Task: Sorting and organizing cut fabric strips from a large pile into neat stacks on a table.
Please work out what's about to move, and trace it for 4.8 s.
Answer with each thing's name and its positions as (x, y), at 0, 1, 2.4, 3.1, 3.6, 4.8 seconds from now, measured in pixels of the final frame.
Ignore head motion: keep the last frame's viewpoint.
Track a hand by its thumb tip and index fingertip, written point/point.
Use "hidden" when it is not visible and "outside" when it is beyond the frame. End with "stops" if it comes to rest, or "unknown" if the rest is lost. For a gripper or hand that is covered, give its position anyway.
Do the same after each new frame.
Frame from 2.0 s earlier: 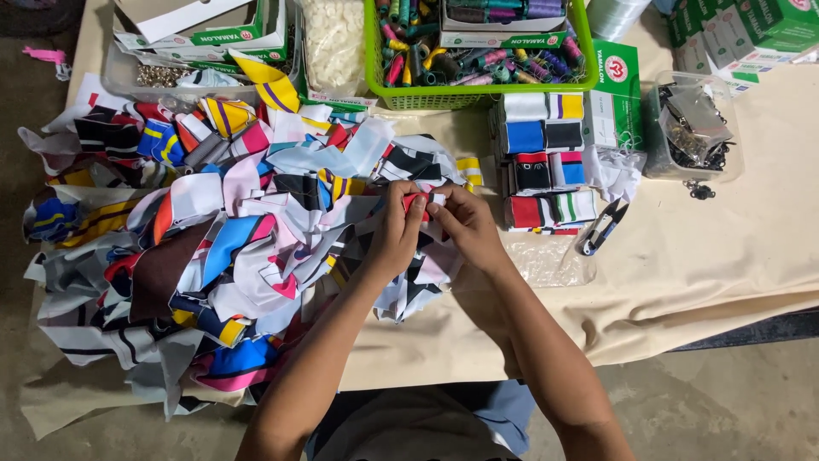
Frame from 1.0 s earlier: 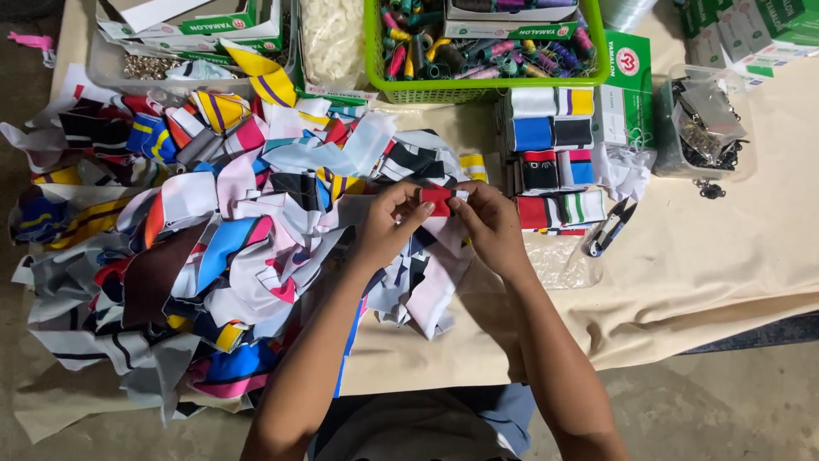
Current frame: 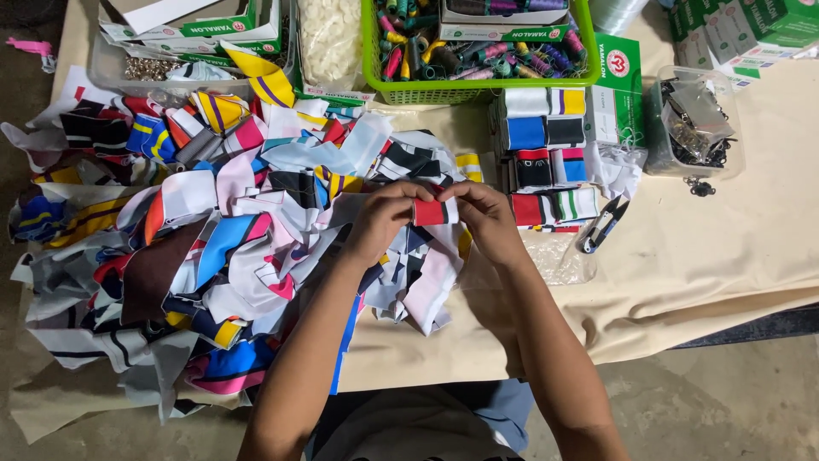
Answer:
red, black and white fabric strip: (434, 213) (427, 194) (431, 195) (432, 193) (432, 206) (424, 194)
left hand: (421, 195)/(434, 191) (426, 199)/(427, 186) (430, 201)/(425, 175) (434, 205)/(429, 188) (412, 194)/(426, 189) (425, 193)/(421, 186)
right hand: (455, 202)/(441, 194) (436, 200)/(429, 197) (439, 197)/(433, 200) (440, 195)/(432, 189) (453, 200)/(438, 189) (438, 194)/(433, 193)

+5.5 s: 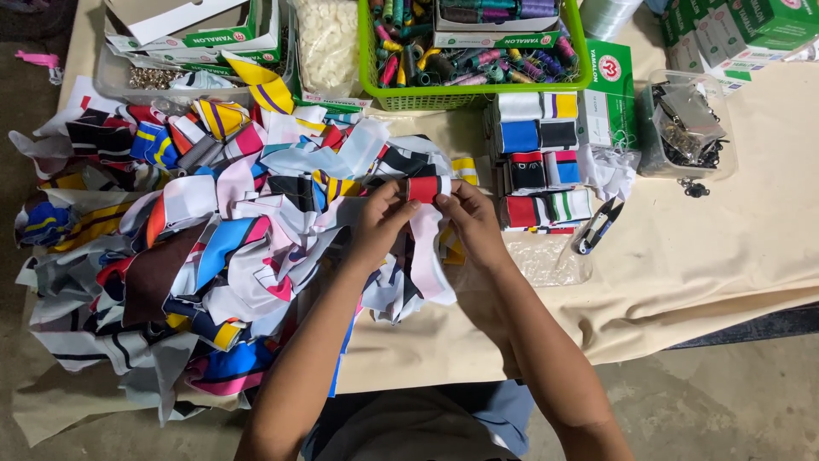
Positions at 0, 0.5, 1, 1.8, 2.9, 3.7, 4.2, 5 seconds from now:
red, black and white fabric strip: (426, 192) (425, 205) (427, 197) (423, 208) (422, 191) (424, 199) (424, 192) (418, 199)
left hand: (420, 201)/(421, 192) (423, 203)/(420, 194) (426, 202)/(424, 195) (406, 191)/(417, 186) (425, 201)/(421, 186) (427, 204)/(424, 189) (419, 199)/(418, 187) (419, 198)/(416, 189)

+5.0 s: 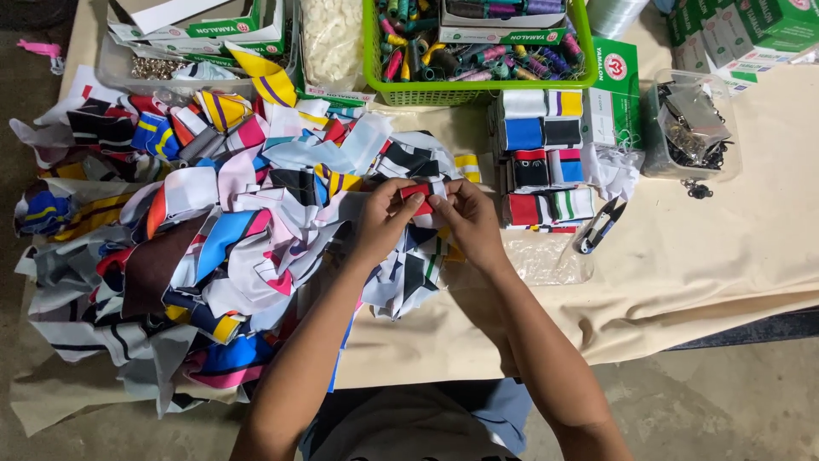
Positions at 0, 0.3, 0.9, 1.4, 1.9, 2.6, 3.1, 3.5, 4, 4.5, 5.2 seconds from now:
red, black and white fabric strip: (421, 196) (419, 195) (439, 198) (425, 194) (425, 195) (425, 199) (423, 202) (427, 201) (502, 208) (530, 208) (533, 207)
left hand: (422, 194)/(419, 185) (416, 189)/(414, 190) (421, 202)/(432, 189) (421, 195)/(424, 186) (422, 194)/(424, 187) (424, 194)/(427, 194) (414, 188)/(420, 193) (423, 191)/(423, 195) (494, 191)/(487, 193) (521, 196)/(507, 204) (528, 221)/(532, 207)
right hand: (432, 196)/(434, 193) (423, 200)/(421, 201) (466, 188)/(440, 182) (434, 189)/(445, 152) (434, 196)/(430, 183) (438, 189)/(431, 196) (433, 193)/(428, 214) (441, 188)/(443, 216) (637, 192)/(617, 182) (612, 171)/(617, 177) (599, 184)/(596, 186)

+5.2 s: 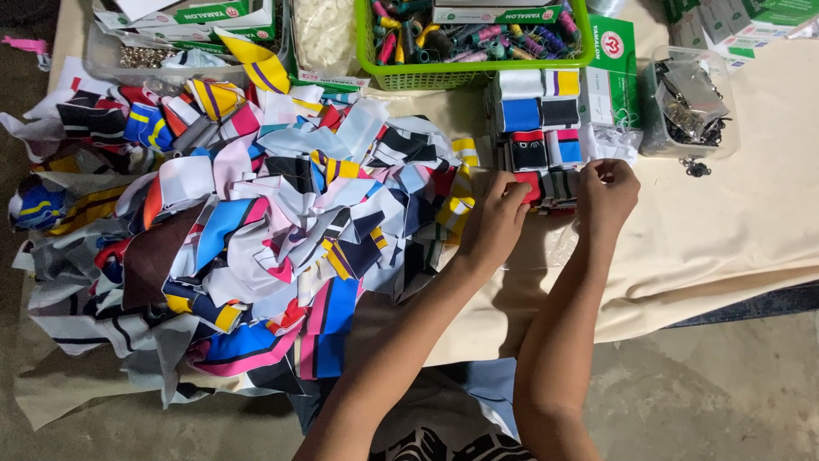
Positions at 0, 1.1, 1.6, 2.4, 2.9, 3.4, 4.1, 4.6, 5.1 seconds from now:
blue and pink fabric strip: hidden (408, 189) (381, 170) (447, 165) (401, 138) (390, 162) (424, 168) (378, 188) (423, 201)
left hand: (526, 203)/(530, 189) (404, 186)/(404, 178) (346, 136)/(363, 144) (427, 195)/(416, 185) (290, 118)/(306, 133) (341, 149)/(354, 142) (370, 162)/(417, 148) (312, 134)/(320, 106) (394, 219)/(398, 253)
right hand: (596, 164)/(593, 167) (415, 238)/(394, 225) (420, 198)/(418, 188) (477, 152)/(471, 154) (499, 158)/(485, 142) (448, 170)/(467, 136) (407, 195)/(427, 173) (422, 247)/(425, 255) (476, 169)/(458, 167)

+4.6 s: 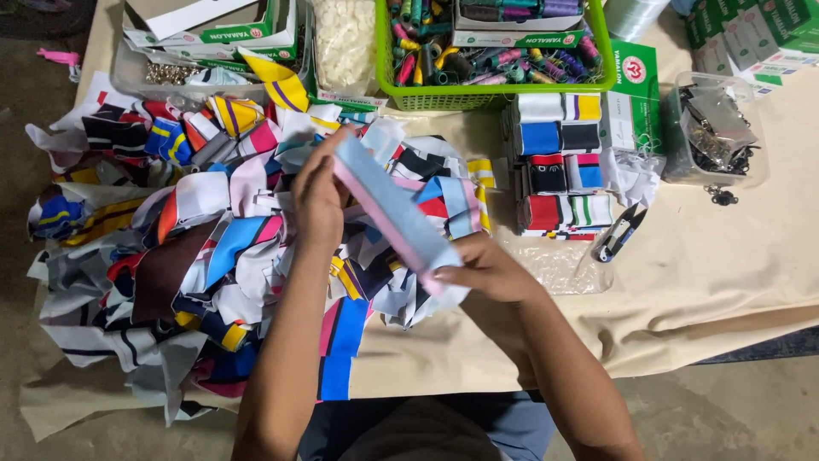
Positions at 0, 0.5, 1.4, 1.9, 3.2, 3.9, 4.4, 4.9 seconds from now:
blue and pink fabric strip: (394, 215) (440, 230) (425, 217) (432, 221) (411, 215) (422, 216) (416, 219) (427, 232)
left hand: (330, 159)/(340, 132) (411, 250)/(413, 284) (373, 239)/(423, 237) (408, 210)/(415, 229) (355, 179)/(374, 162) (401, 209)/(430, 202) (396, 198)/(417, 186) (425, 234)/(446, 196)
right hand: (437, 277)/(439, 285) (494, 198)/(476, 195) (412, 261)/(408, 252) (478, 220)/(442, 207) (461, 263)/(424, 274) (426, 232)/(439, 202) (403, 266)/(398, 261) (449, 242)/(420, 235)

